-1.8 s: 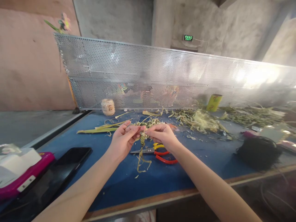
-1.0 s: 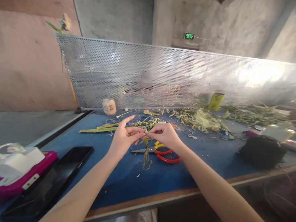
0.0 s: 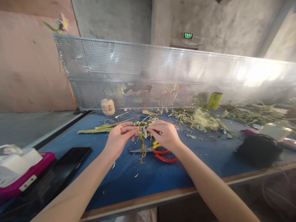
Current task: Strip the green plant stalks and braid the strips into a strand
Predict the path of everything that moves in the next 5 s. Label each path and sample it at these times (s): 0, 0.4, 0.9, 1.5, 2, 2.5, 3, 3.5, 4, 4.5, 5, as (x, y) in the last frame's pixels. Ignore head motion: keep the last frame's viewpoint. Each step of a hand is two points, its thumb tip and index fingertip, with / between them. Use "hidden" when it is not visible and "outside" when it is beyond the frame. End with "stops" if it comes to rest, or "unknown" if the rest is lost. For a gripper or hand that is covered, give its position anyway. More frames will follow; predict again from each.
braided green plant strand: (142, 139) (145, 140) (146, 140) (148, 137) (149, 137) (146, 145) (145, 146) (140, 144) (148, 141) (151, 138) (145, 134)
left hand: (139, 129)/(132, 122) (142, 131)/(136, 125) (143, 132)/(134, 125) (143, 130)/(129, 126) (142, 130)/(128, 127) (143, 133)/(128, 129) (144, 135)/(129, 132) (141, 133)/(135, 123) (140, 131)/(134, 120) (143, 135)/(128, 111) (142, 132)/(127, 119)
right hand: (150, 129)/(146, 133) (147, 130)/(141, 132) (146, 131)/(143, 135) (147, 128)/(143, 130) (148, 126)/(145, 128) (147, 132)/(147, 137) (147, 136)/(145, 139) (144, 135)/(142, 137) (144, 133)/(142, 132) (146, 128)/(145, 129) (146, 129)/(140, 132)

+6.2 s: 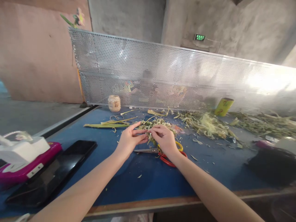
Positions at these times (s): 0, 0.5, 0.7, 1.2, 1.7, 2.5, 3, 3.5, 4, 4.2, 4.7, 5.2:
left hand: (149, 134)/(141, 122) (148, 136)/(137, 120) (148, 136)/(137, 122) (148, 136)/(137, 123) (147, 134)/(139, 125) (147, 135)/(144, 127) (151, 139)/(141, 123) (145, 140)/(145, 122) (150, 140)/(163, 127) (153, 141)/(167, 130) (150, 141)/(157, 127) (151, 134)/(143, 124)
right hand: (153, 131)/(148, 133) (151, 133)/(146, 133) (151, 133)/(146, 133) (148, 136)/(145, 135) (151, 133)/(147, 136) (149, 134)/(150, 140) (151, 132)/(151, 137) (150, 133)/(153, 139) (154, 132)/(155, 135) (155, 134)/(155, 137) (153, 132)/(152, 136) (152, 131)/(151, 134)

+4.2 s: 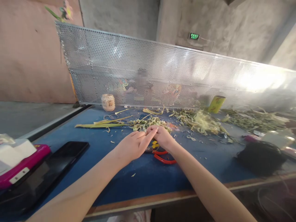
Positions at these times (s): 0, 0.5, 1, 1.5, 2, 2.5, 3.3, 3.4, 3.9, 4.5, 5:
braided green plant strand: (147, 137) (148, 136) (147, 138) (148, 140) (145, 142) (150, 138) (153, 138) (152, 138) (152, 139) (149, 142) (149, 145)
left hand: (146, 139)/(159, 128) (143, 139)/(150, 126) (144, 133)/(136, 123) (142, 130)/(133, 125) (140, 131)/(136, 126) (136, 128)/(131, 122) (144, 135)/(133, 109) (143, 135)/(132, 109) (145, 138)/(126, 107) (144, 133)/(120, 109) (146, 134)/(124, 114)
right hand: (149, 133)/(148, 135) (147, 130)/(146, 134) (146, 129)/(145, 133) (143, 129)/(144, 134) (141, 134)/(142, 139) (145, 128)/(144, 133) (147, 126)/(147, 131) (147, 126)/(147, 132) (146, 127)/(146, 133) (144, 129)/(146, 136) (144, 133)/(146, 138)

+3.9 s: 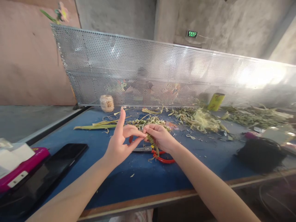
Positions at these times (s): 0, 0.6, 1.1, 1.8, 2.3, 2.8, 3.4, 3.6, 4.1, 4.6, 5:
braided green plant strand: (150, 139) (147, 142) (148, 145) (146, 148) (144, 145) (142, 150) (142, 154) (141, 157) (139, 148) (141, 144) (141, 146)
left hand: (143, 138)/(123, 108) (142, 133)/(118, 110) (144, 135)/(122, 114) (142, 135)/(128, 117) (140, 131)/(130, 111) (143, 140)/(139, 114) (141, 144)/(152, 124) (141, 143)/(155, 127) (141, 136)/(137, 113) (140, 131)/(132, 114) (143, 131)/(134, 118)
right hand: (144, 128)/(144, 133) (142, 129)/(144, 136) (142, 133)/(145, 138) (142, 131)/(142, 141) (144, 129)/(142, 134) (145, 126)/(144, 139) (149, 124)/(147, 141) (149, 123)/(147, 139) (148, 130)/(142, 132) (140, 135)/(141, 132) (139, 137)/(141, 135)

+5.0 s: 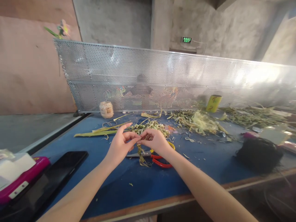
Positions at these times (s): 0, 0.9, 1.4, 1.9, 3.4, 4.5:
braided green plant strand: (140, 151) (143, 147) (142, 148) (143, 149) (137, 146) (146, 142)
left hand: (141, 136)/(133, 124) (140, 139)/(125, 120) (138, 141)/(126, 121) (137, 140)/(136, 134) (136, 137)/(122, 117) (140, 140)/(134, 119)

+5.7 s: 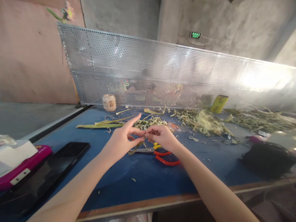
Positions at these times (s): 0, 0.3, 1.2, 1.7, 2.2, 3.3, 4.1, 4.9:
braided green plant strand: (141, 142) (142, 143) (141, 143) (145, 143) (144, 144) (146, 147) (148, 146) (148, 143)
left hand: (143, 138)/(140, 114) (141, 138)/(143, 118) (143, 134)/(136, 115) (144, 133)/(136, 113) (142, 128)/(136, 119) (145, 138)/(133, 115) (147, 136)/(135, 118) (143, 132)/(136, 120)

